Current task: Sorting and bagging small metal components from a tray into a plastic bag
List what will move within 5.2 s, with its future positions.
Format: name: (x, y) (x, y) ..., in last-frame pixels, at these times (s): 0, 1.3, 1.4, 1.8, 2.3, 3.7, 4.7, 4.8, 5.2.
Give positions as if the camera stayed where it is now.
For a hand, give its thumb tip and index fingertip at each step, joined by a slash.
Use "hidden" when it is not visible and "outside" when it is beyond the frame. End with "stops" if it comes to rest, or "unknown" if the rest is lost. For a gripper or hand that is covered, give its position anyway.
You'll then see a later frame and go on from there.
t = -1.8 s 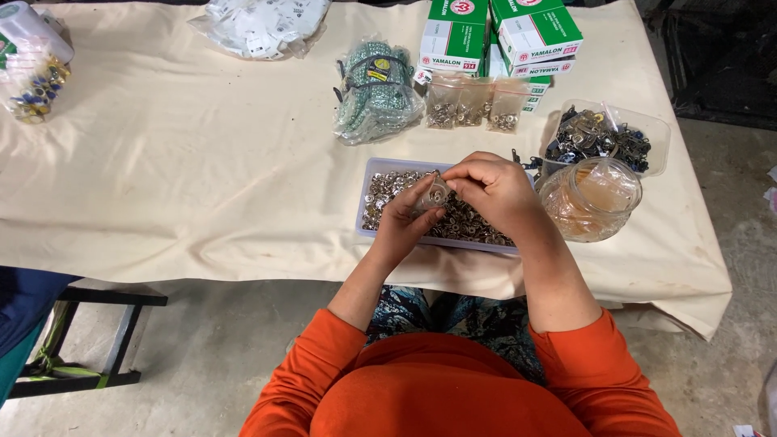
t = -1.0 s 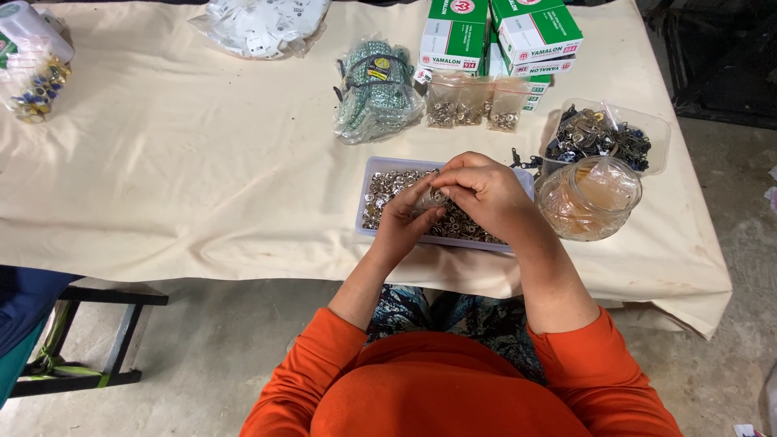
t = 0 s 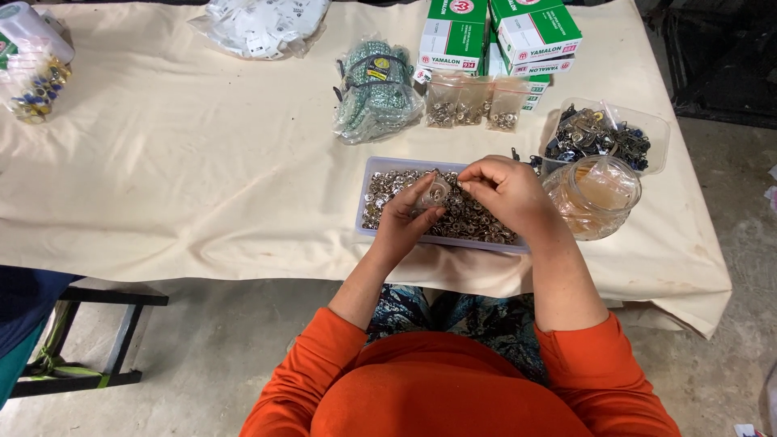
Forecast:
small clear zip bag of metal snaps: (433, 194) (433, 198) (431, 213) (444, 205) (505, 143) (474, 102) (479, 107) stops
small clear zip bag: hidden hidden hidden hidden hidden hidden (605, 188) (609, 179) (515, 205)
left hand: (448, 212)/(437, 175) (440, 213)/(423, 158) (437, 205)/(430, 154) (460, 223)/(459, 212) (382, 223)/(355, 180) (366, 211)/(344, 179) (363, 215)/(342, 183) (360, 214)/(339, 182) (457, 235)/(429, 179)
right hand: (466, 185)/(460, 182) (453, 195)/(437, 159) (440, 202)/(435, 194) (447, 197)/(449, 183) (525, 137)/(523, 134) (471, 143)/(466, 126) (621, 177)/(623, 178) (644, 164)/(647, 164) (554, 205)/(551, 198)

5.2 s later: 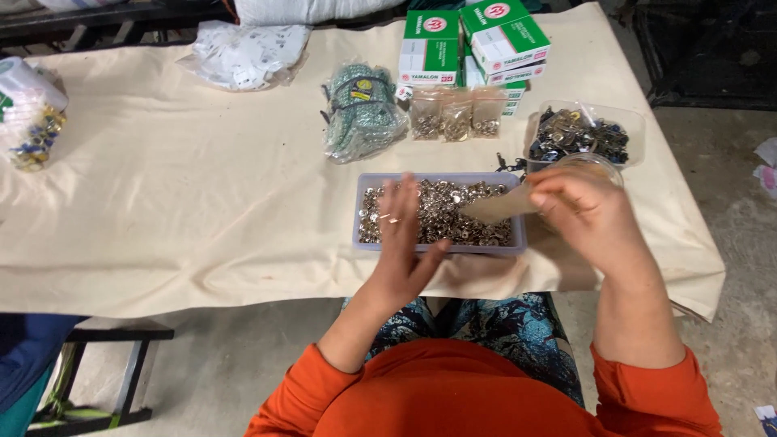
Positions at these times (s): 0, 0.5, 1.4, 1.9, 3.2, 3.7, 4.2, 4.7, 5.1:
small clear zip bag: (498, 205) (446, 232) (435, 301) (438, 309) (406, 209) (399, 206) (402, 206) stops
left hand: (446, 239)/(413, 189) (448, 233)/(447, 230) (440, 275)/(459, 269) (455, 320)/(469, 294) (423, 219)/(411, 188) (413, 215)/(400, 184) (414, 217)/(400, 186) (419, 219)/(406, 187) (422, 219)/(409, 187)
right hand: (534, 202)/(531, 196) (482, 229)/(472, 214) (451, 284)/(444, 289) (451, 322)/(447, 313) (432, 188)/(422, 182) (449, 228)/(439, 198) (459, 204)/(454, 198) (440, 190)/(432, 184) (423, 188)/(418, 179)

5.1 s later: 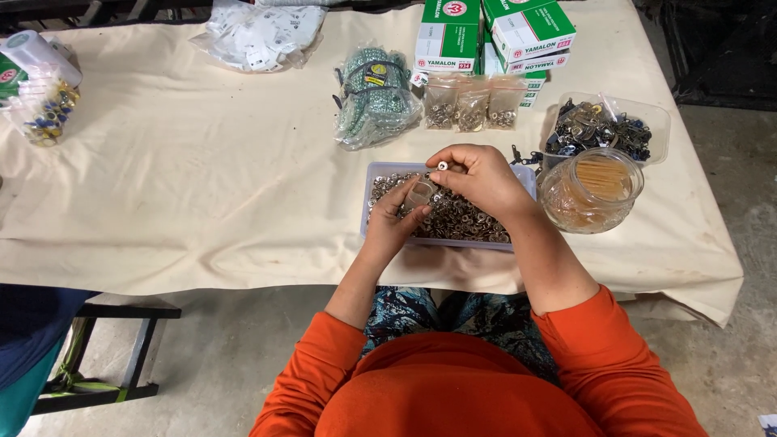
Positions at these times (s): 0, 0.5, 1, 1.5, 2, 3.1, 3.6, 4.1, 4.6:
right hand: (438, 177)/(432, 168) (429, 174)/(421, 164) (427, 178)/(415, 174) (425, 183)/(416, 178) (459, 214)/(455, 189) (436, 173)/(425, 168) (434, 176)/(424, 172) (429, 175)/(416, 175) (441, 175)/(429, 172)

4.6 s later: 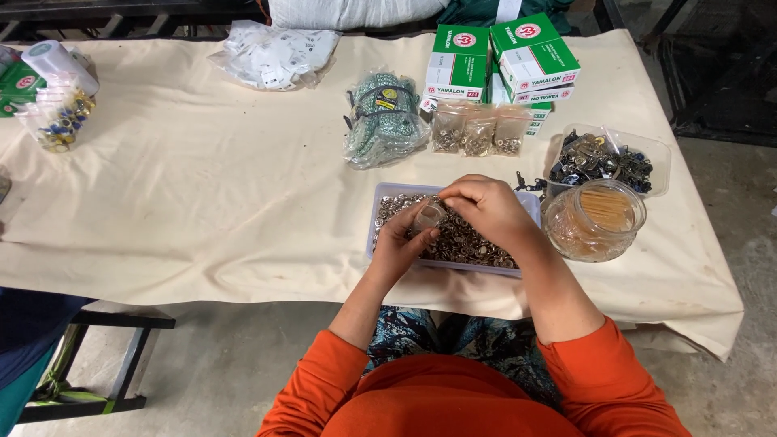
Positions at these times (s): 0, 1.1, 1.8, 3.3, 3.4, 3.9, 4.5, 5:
right hand: (450, 199)/(438, 195) (467, 191)/(459, 184) (436, 198)/(429, 193) (474, 209)/(465, 205) (472, 203)/(461, 200) (437, 201)/(426, 189) (446, 200)/(431, 196) (447, 196)/(438, 189)

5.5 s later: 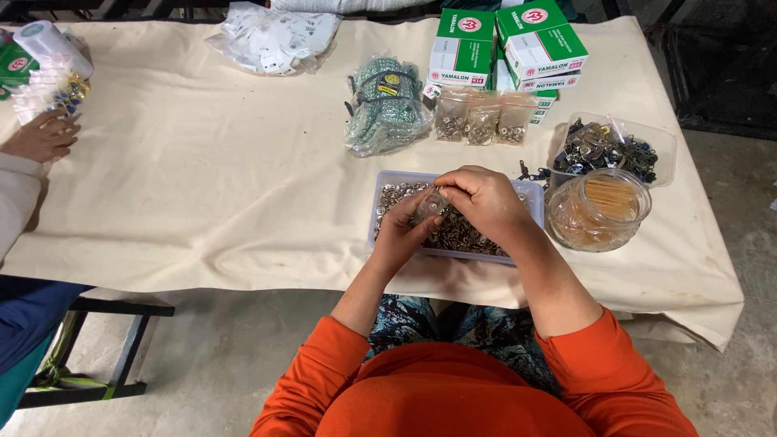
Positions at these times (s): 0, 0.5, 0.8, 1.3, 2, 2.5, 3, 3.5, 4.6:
right hand: (444, 190)/(434, 182) (444, 188)/(436, 185) (442, 192)/(432, 190) (449, 228)/(443, 218) (460, 185)/(455, 179) (472, 221)/(468, 195) (481, 195)/(474, 194) (450, 187)/(440, 180) (475, 215)/(464, 206)

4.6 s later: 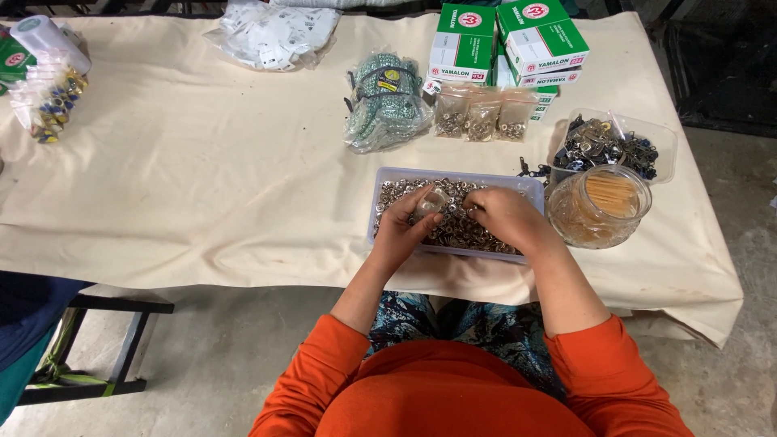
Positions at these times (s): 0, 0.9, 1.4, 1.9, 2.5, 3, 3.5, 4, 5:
right hand: (475, 211)/(464, 202) (450, 187)/(444, 181) (470, 225)/(465, 207) (479, 194)/(465, 181) (438, 185)/(432, 181) (450, 182)/(440, 181) (467, 202)/(459, 200) (457, 185)/(450, 180) (440, 186)/(432, 184)

